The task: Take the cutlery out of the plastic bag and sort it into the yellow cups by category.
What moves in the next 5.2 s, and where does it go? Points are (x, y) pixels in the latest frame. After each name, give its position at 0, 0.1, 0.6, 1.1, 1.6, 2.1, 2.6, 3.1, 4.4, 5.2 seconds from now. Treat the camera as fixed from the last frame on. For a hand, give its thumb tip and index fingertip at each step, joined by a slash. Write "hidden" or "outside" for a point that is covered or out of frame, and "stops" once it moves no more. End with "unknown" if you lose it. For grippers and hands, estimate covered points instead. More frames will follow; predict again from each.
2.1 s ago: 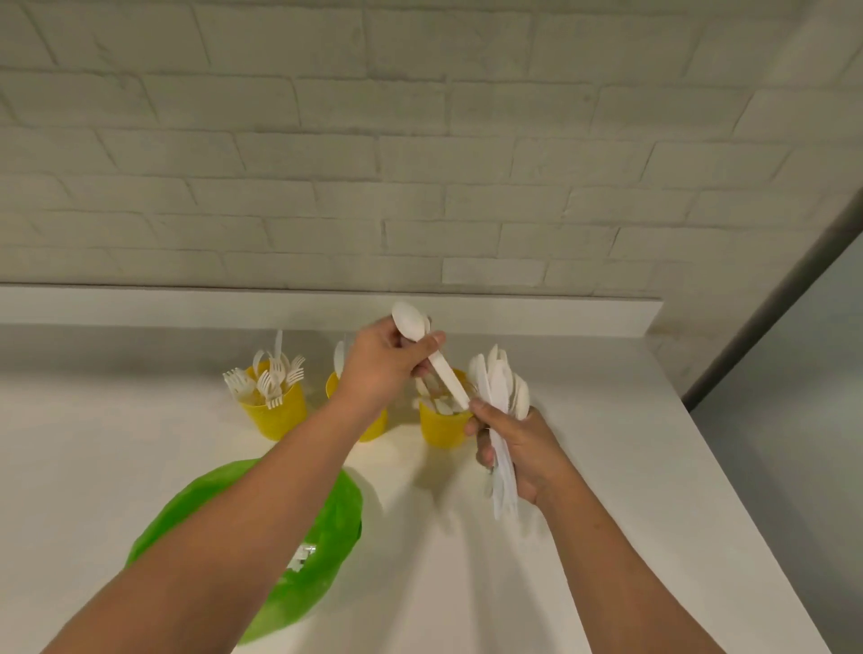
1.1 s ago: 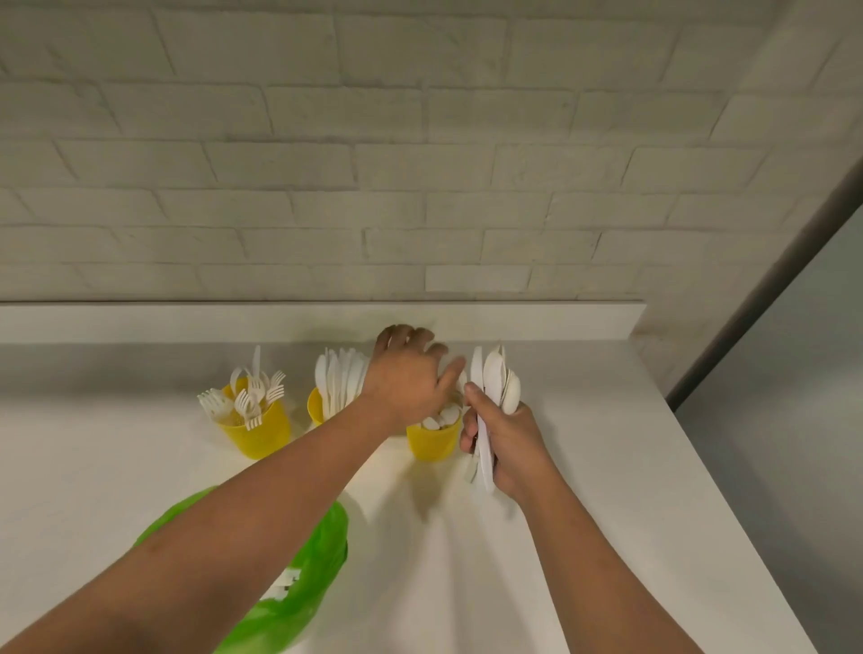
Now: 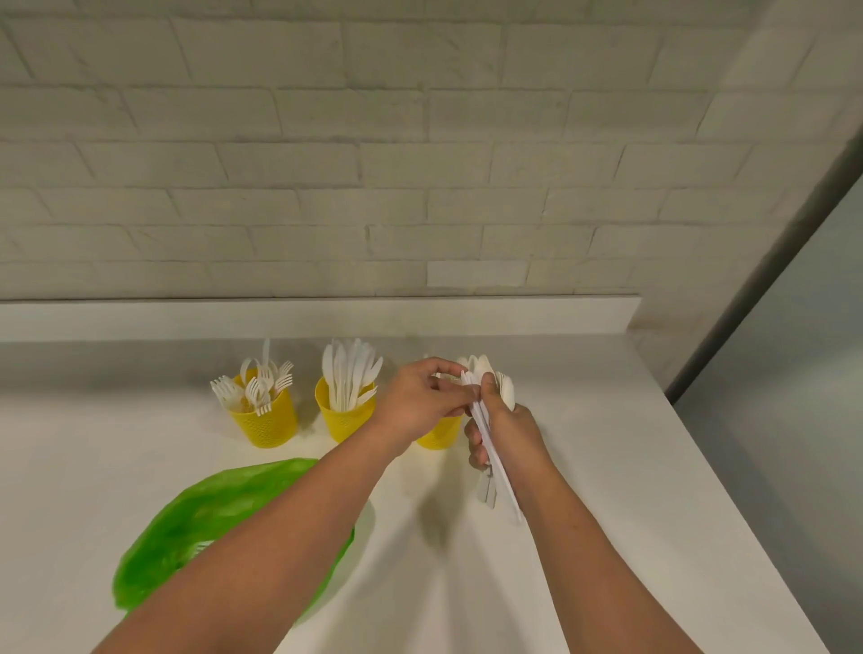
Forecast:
bunch of mixed white cutlery: (491, 422) (491, 422) (489, 416) (498, 407) (467, 403) (416, 393) (415, 389) (378, 395) (353, 409) (376, 406)
few white plastic knives: hidden hidden (490, 437) (481, 416) (438, 389) (354, 346) (341, 374) hidden hidden hidden
left hand: (475, 392)/(464, 378) (480, 390)/(465, 380) (469, 391)/(457, 382) (461, 368)/(458, 363) (425, 347)/(414, 331) (350, 329)/(354, 327) (346, 375)/(337, 355) (338, 373)/(354, 343) (354, 371)/(355, 352) (363, 368)/(377, 396)
right hand: (486, 374)/(465, 419) (489, 371)/(466, 420) (482, 370)/(457, 412) (469, 395)/(467, 412) (436, 391)/(429, 402) (396, 361)/(388, 383) (394, 360)/(394, 378) (359, 371)/(352, 384) (314, 413)/(318, 406) (358, 385)/(341, 408)

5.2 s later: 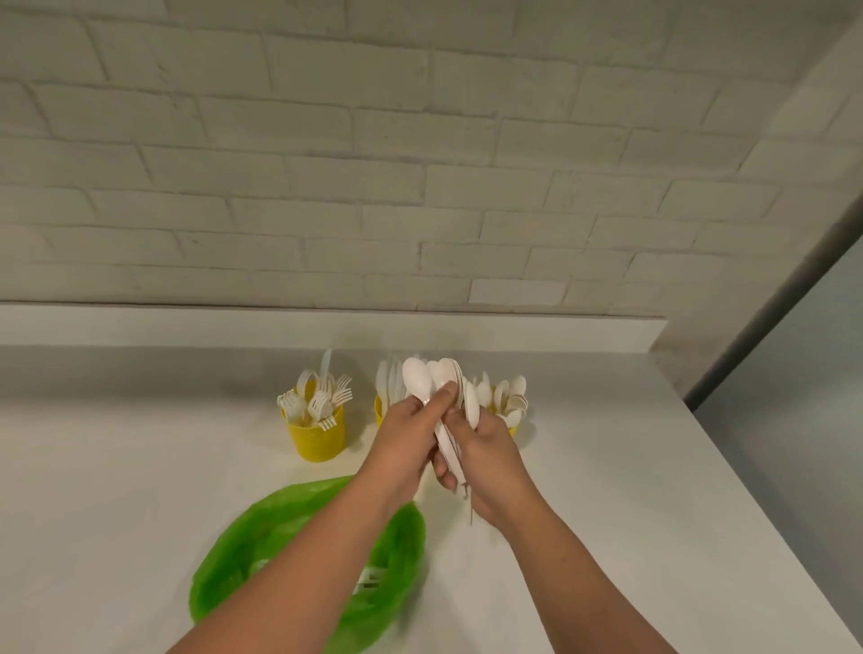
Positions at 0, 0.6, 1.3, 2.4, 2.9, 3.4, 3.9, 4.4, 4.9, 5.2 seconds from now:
bunch of mixed white cutlery: (465, 425) (518, 395) (508, 363) hidden hidden hidden hidden hidden hidden hidden
small bunch of white spoons: (434, 411) (427, 397) (473, 347) (468, 358) (482, 369) (505, 362) (532, 353) (544, 366) (537, 371) (530, 380)
left hand: (453, 387)/(462, 414) (436, 375)/(450, 381) (506, 330)/(500, 319) (494, 328)/(487, 331) (470, 318)/(494, 371) (499, 338)/(518, 379) (507, 348)/(511, 384) (514, 416)/(505, 383) (520, 413)/(501, 387) (519, 414)/(498, 386)
right hand: (448, 404)/(430, 426) (508, 378)/(496, 392) (487, 344)/(487, 359) (501, 367)/(488, 356) (525, 343)/(514, 317) (504, 323)/(511, 332) (538, 326)/(539, 336) (545, 339)/(543, 342) (539, 346)/(537, 348) (529, 356)/(528, 359)

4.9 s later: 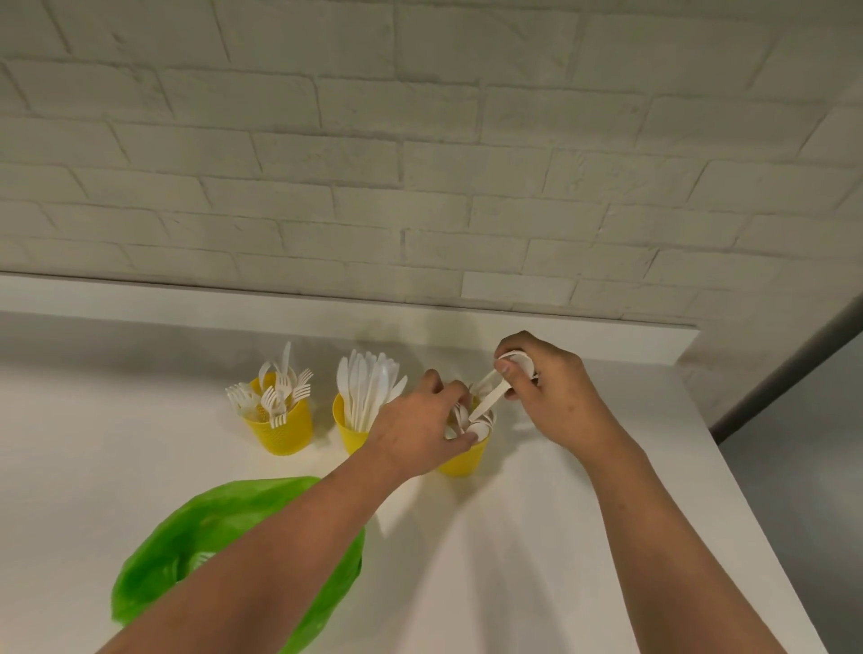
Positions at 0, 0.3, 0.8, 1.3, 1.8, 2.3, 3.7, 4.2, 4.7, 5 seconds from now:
green plastic bag: (236, 564) (236, 564) (236, 564) (236, 564) (236, 564) (211, 593) (198, 576) (222, 576) (237, 578) (240, 588)
large bunch of white forks: (205, 585) (205, 585) (205, 585) (205, 585) (205, 585) (205, 585) (130, 607) (157, 598) (136, 617) (86, 644)
left hand: (479, 432)/(464, 399) (479, 432)/(463, 398) (466, 432)/(450, 378) (458, 451)/(442, 399) (459, 440)/(446, 387) (256, 551)/(251, 543) (159, 631)/(176, 550) (166, 574)/(173, 559) (184, 630)/(192, 615) (195, 597)/(214, 578)
right hand: (500, 360)/(497, 362) (492, 369)/(490, 373) (462, 376)/(457, 341) (472, 390)/(486, 361) (482, 382)/(501, 354) (278, 520)/(254, 527) (251, 608)/(250, 549) (277, 587)/(262, 534) (213, 620)/(230, 563) (184, 635)/(203, 585)

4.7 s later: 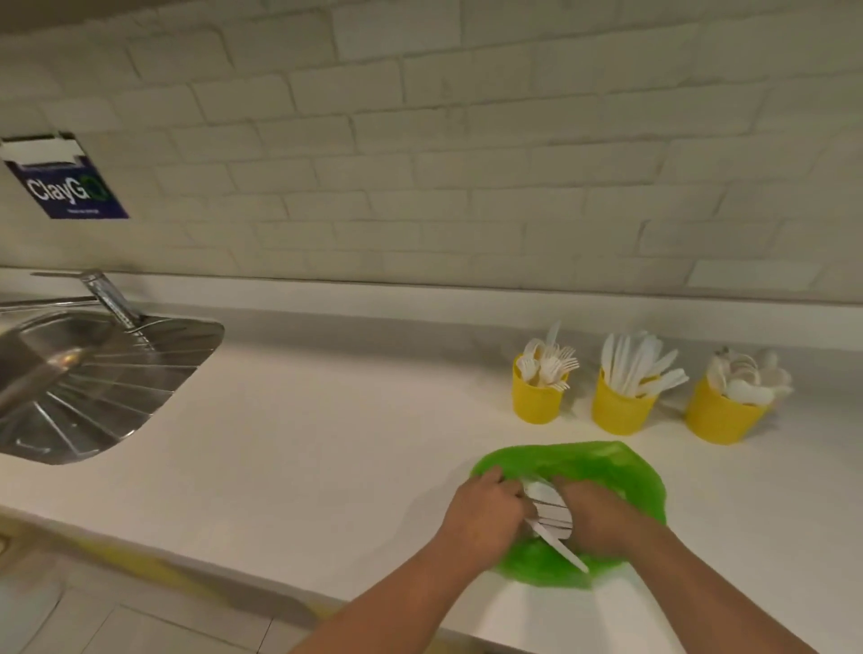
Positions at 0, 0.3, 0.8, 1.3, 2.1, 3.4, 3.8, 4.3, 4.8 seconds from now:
green plastic bag: (569, 510) (571, 518) (563, 504) (551, 500) (546, 496) (523, 473) stops
large bunch of white forks: (549, 514) (555, 517) (539, 502) (536, 503) (621, 432) (690, 359) (769, 321) (763, 334) (744, 335)
left hand: (520, 551)/(523, 540) (527, 524)/(530, 513) (514, 534)/(498, 472) (497, 527)/(474, 443) (501, 524)/(483, 496) (641, 356)/(616, 341) (649, 386)/(677, 442) (637, 346)/(677, 369) (637, 329)/(661, 342)
right hand: (546, 545)/(541, 503) (549, 546)/(541, 512) (566, 542)/(558, 489) (574, 529)/(560, 494) (590, 464)/(598, 429) (625, 378)/(619, 357) (685, 329)/(691, 314) (669, 353)/(669, 330) (650, 368)/(651, 335)

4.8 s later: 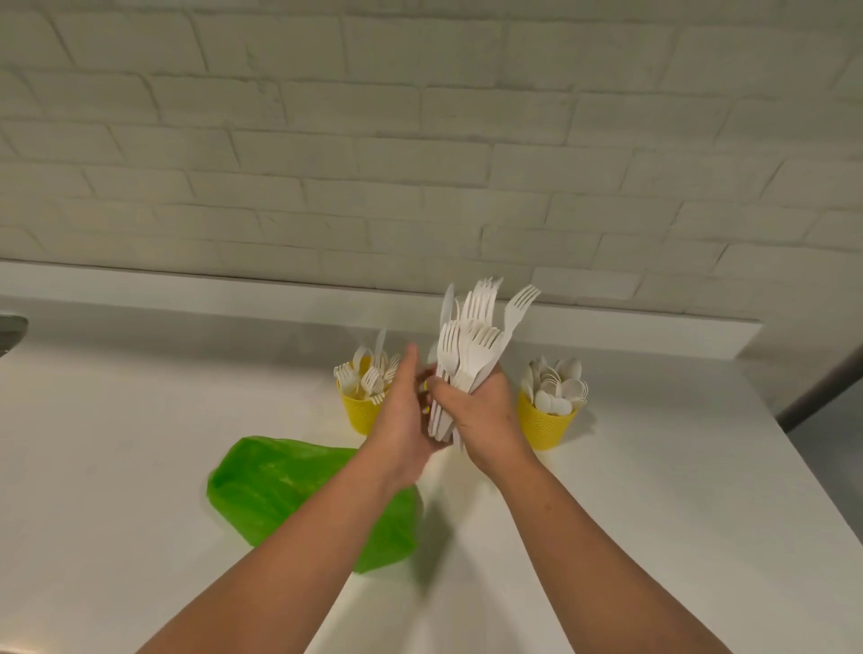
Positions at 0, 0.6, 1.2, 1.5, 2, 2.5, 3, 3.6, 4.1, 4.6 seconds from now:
large bunch of white forks: (467, 364) (415, 382) (417, 353) (417, 372) (412, 382) (409, 386) (382, 378) (345, 359) (344, 362) (337, 362)
white plastic knife: hidden hidden hidden hidden (437, 353) (451, 355) (422, 360) (461, 275) (398, 336) (403, 335)
left hand: (420, 346)/(455, 358) (440, 362)/(435, 360) (456, 343)/(449, 318) (446, 350)/(450, 351) (433, 356)/(456, 363) (429, 361)/(448, 367) (402, 349)/(420, 357) (372, 329)/(368, 337) (363, 331)/(385, 327) (363, 333)/(372, 333)
right hand: (432, 387)/(434, 352) (428, 399)/(424, 391) (464, 374)/(442, 368) (445, 342)/(439, 343) (429, 355)/(425, 380) (441, 348)/(450, 381) (416, 331)/(410, 354) (450, 266)/(444, 282) (361, 341)/(361, 336) (373, 332)/(371, 339)

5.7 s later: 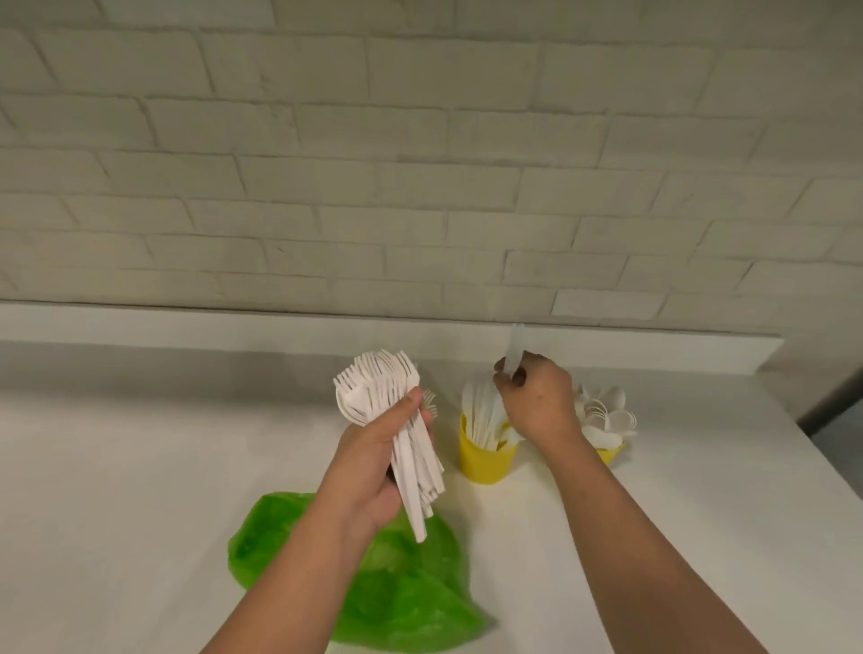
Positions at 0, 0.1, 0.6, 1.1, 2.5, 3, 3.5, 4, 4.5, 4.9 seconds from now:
large bunch of white forks: (401, 434) (403, 431) (401, 429) (405, 415) (342, 385) (364, 347) (363, 413) (345, 426) stops
white plastic knife: (511, 371) (496, 391) hidden hidden hidden hidden hidden hidden hidden hidden
small bunch of white forks: hidden hidden hidden hidden (404, 406) (414, 392) (437, 346) (422, 345) (409, 387) (400, 403)
left hand: (425, 397)/(425, 393) (433, 402)/(432, 392) (429, 404)/(442, 398) (428, 402)/(444, 397) (373, 351)/(376, 345) (395, 334)/(391, 329) (394, 376)/(389, 383) (374, 403)/(370, 399) stops
right hand: (500, 376)/(497, 373) (487, 395)/(498, 388) (415, 401)/(415, 396) (427, 404)/(426, 405) (379, 431)/(387, 444) (377, 389)/(384, 385) (404, 324)/(410, 373) (402, 333)/(409, 356) (385, 372)/(389, 372) (371, 387)/(405, 353)

